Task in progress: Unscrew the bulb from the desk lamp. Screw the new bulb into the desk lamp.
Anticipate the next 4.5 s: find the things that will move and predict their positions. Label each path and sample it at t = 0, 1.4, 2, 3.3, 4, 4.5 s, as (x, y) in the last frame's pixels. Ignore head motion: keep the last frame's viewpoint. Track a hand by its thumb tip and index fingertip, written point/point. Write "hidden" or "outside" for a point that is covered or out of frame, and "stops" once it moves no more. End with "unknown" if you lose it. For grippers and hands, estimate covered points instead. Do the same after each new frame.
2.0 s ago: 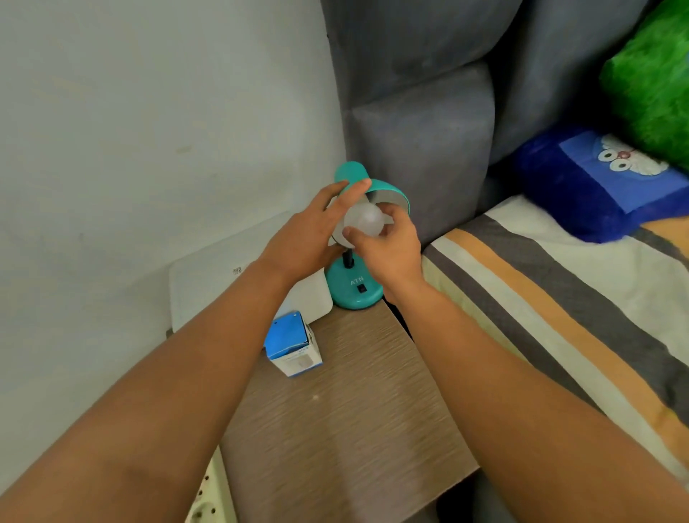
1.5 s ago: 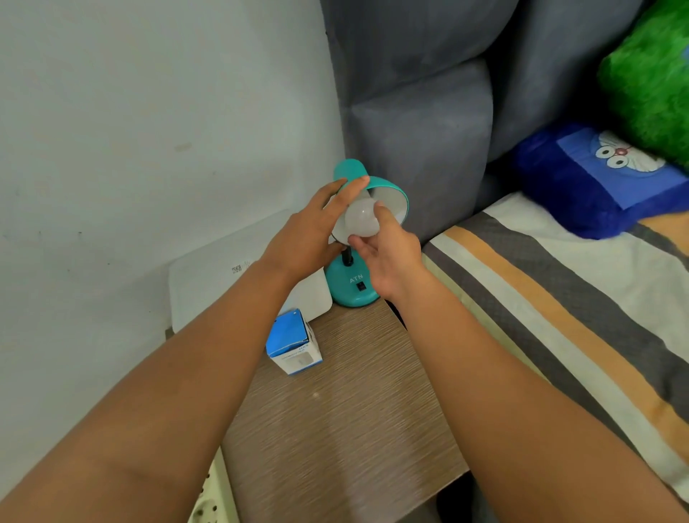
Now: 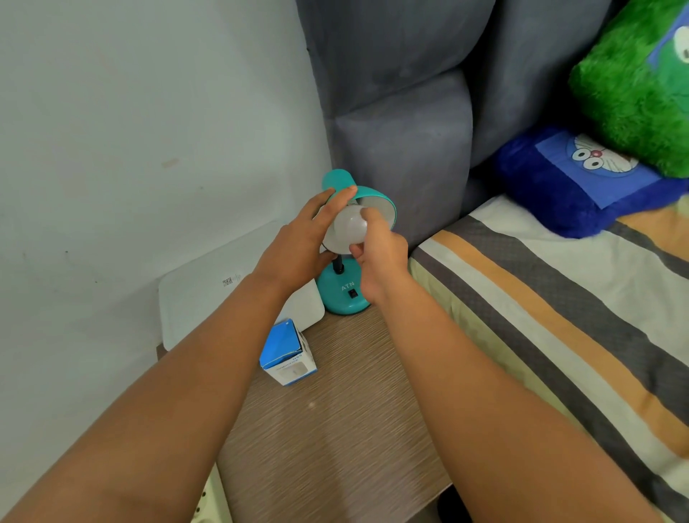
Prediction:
small white light bulb: (350, 224) (353, 228) (346, 227) (395, 300) (371, 331) (366, 336)
left hand: (343, 247)/(349, 189) (341, 245)/(351, 190) (334, 246)/(350, 188) (360, 309)/(323, 261) (372, 363)/(346, 334) (372, 364)/(346, 336)
right hand: (359, 212)/(357, 222) (339, 247)/(357, 209) (348, 215)/(354, 220) (384, 314)/(404, 281) (367, 343)/(380, 319) (365, 344)/(385, 312)

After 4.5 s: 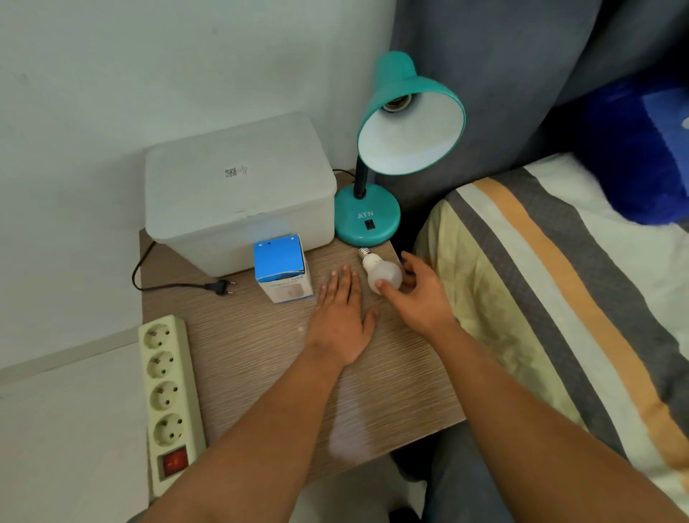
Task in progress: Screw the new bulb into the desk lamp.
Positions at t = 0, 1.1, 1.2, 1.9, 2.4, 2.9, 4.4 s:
small white light bulb: (382, 274) (342, 283) stops
large white light bulb: hidden hidden hidden (278, 260) (278, 258) (278, 251) (421, 139)
blue and white bulb carton: (283, 269) (283, 269) (283, 269) (286, 271) (286, 271) (286, 272) (296, 276)
left hand: (374, 304)/(352, 268) (232, 297)/(207, 263) (252, 297)/(223, 259) (278, 284)/(262, 240) (273, 286)/(250, 228) (273, 286)/(250, 227) (361, 180)/(393, 66)
right hand: (374, 283)/(402, 253) (291, 267)/(304, 230) (284, 276)/(295, 238) (278, 234)/(293, 225) (277, 267)/(294, 239) (271, 259)/(294, 236) (407, 148)/(438, 136)

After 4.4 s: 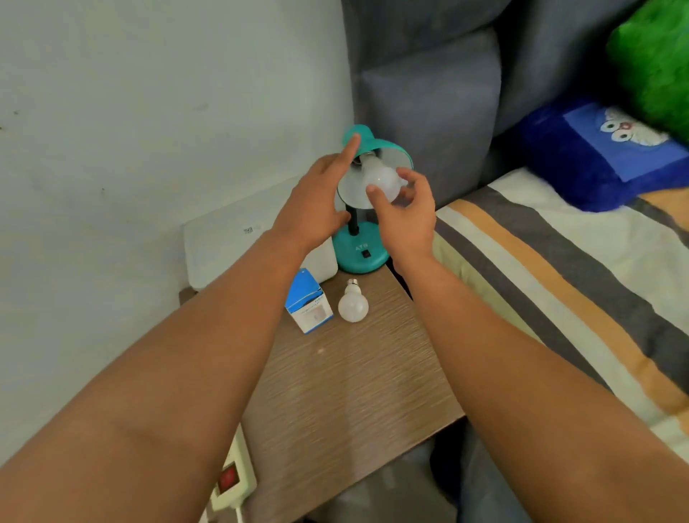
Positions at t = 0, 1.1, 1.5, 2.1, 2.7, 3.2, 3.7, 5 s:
large white light bulb: (380, 180) (372, 174) (370, 175) (372, 177) (367, 179) (372, 174) (368, 171) (377, 173)
left hand: (346, 216)/(351, 137) (349, 195)/(360, 138) (353, 192)/(358, 139) (355, 192)/(359, 138) (352, 193)/(357, 137) stops
right hand: (372, 188)/(394, 176) (354, 183)/(390, 166) (372, 168)/(393, 174) (381, 169)/(386, 183) (374, 160)/(380, 181) (383, 160)/(390, 175) (384, 159)/(380, 177) (362, 179)/(396, 173)

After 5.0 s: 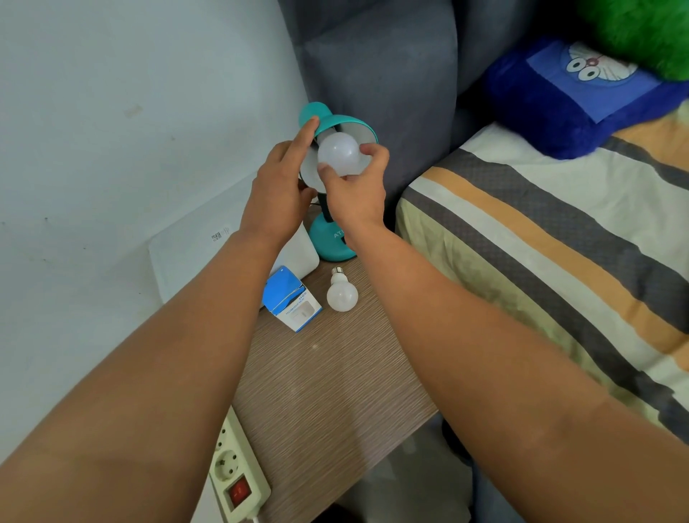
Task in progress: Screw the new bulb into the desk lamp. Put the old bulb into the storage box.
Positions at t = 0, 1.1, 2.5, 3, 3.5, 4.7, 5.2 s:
white storage box lid: (220, 237) (220, 237) (220, 237) (220, 237) (220, 237) (204, 229) (226, 313)
left hand: (315, 183)/(309, 118) (316, 184)/(310, 119) (313, 192)/(307, 117) (277, 244)/(250, 193) (212, 295)/(185, 270) (189, 288)/(140, 271) (209, 400)/(142, 362)
right hand: (323, 164)/(359, 151) (325, 178)/(361, 164) (356, 163)/(327, 185) (336, 213)/(326, 220) (295, 251)/(292, 250) (261, 244)/(270, 204) (306, 333)/(302, 266)

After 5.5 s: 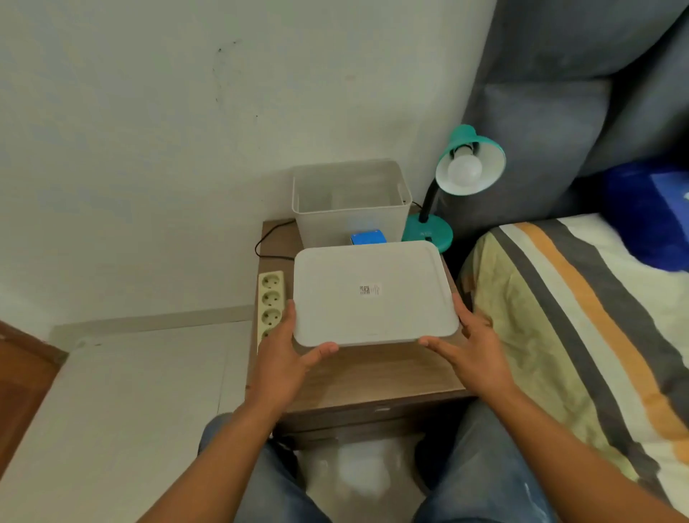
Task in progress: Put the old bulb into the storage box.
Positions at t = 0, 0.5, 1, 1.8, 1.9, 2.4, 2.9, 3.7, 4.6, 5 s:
small white light bulb: (409, 274) (409, 274) (409, 274) (409, 274) (409, 274) (411, 263) (386, 181) (371, 190) stops
white storage box lid: (372, 292) (377, 337) (375, 342) stops
left hand: (340, 343)/(303, 294) (349, 387)/(322, 353) (349, 385)/(309, 351) (323, 248)/(291, 219) (323, 226)/(286, 196) (329, 208)/(289, 187) (330, 206)/(291, 186) (326, 209)/(289, 185) (346, 368)/(308, 325) (340, 387)/(308, 343)
right hand: (417, 340)/(443, 286) (422, 378)/(438, 334) (417, 380)/(443, 345) (401, 285)/(417, 262) (397, 281)/(414, 260) (399, 270)/(416, 252) (375, 195)/(393, 169) (364, 198)/(375, 177) (404, 348)/(430, 314) (410, 397)/(434, 343)

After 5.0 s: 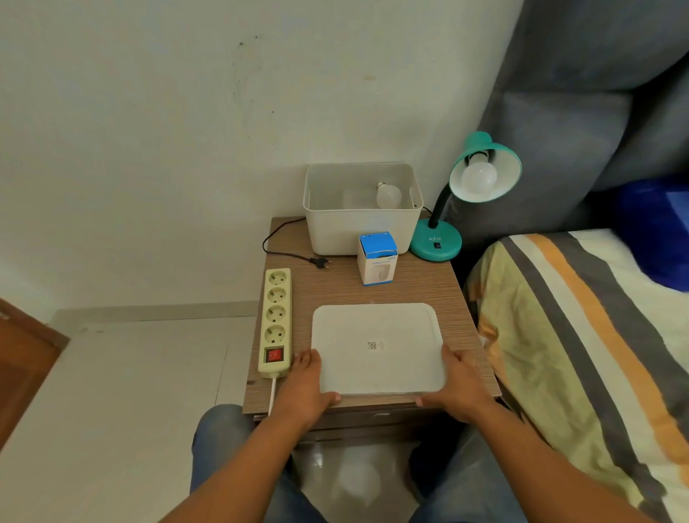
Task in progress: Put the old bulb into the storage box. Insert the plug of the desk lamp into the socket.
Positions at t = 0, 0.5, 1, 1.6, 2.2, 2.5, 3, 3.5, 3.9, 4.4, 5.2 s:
white storage box lid: (377, 347) (383, 330) (365, 235) (359, 189) stops
black lamp plug: (320, 262) (320, 262) (320, 262) (320, 262) (320, 262) (320, 262) (320, 262) (320, 262) (315, 261) (321, 272) (287, 273)
left hand: (341, 389)/(311, 342) (340, 377)/(307, 327) (324, 281)/(291, 235) (322, 220)/(300, 186) (328, 211)/(303, 184) (328, 212)/(307, 186) (326, 214)/(306, 192) (296, 260)/(279, 241) (294, 327)/(256, 299) stops
right hand: (412, 402)/(438, 349) (424, 383)/(450, 331) (406, 278)/(437, 228) (390, 220)/(418, 185) (394, 212)/(422, 180) (395, 212)/(422, 181) (396, 217)/(419, 184) (367, 226)/(365, 210) (313, 269)/(307, 264) (319, 268)/(315, 266) (283, 266)/(279, 263)

